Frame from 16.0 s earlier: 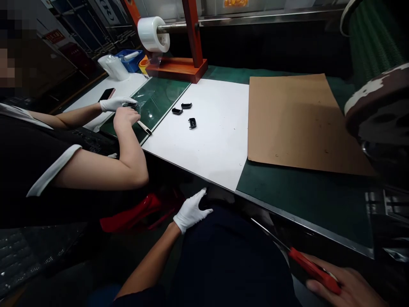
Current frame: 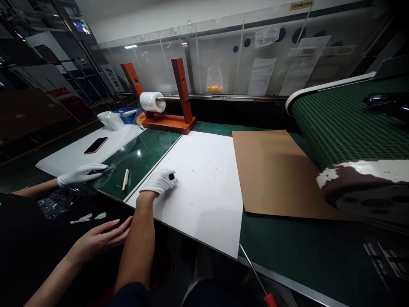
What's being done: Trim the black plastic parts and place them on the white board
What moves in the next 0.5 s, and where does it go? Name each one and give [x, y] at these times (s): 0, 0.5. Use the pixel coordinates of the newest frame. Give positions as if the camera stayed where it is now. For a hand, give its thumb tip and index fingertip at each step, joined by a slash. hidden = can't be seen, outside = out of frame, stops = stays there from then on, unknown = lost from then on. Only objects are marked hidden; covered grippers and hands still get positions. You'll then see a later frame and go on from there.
red-handled trimming tool: [263, 288] [257, 279]
right hand: [155, 170]/[160, 176] [157, 183]/[153, 196]

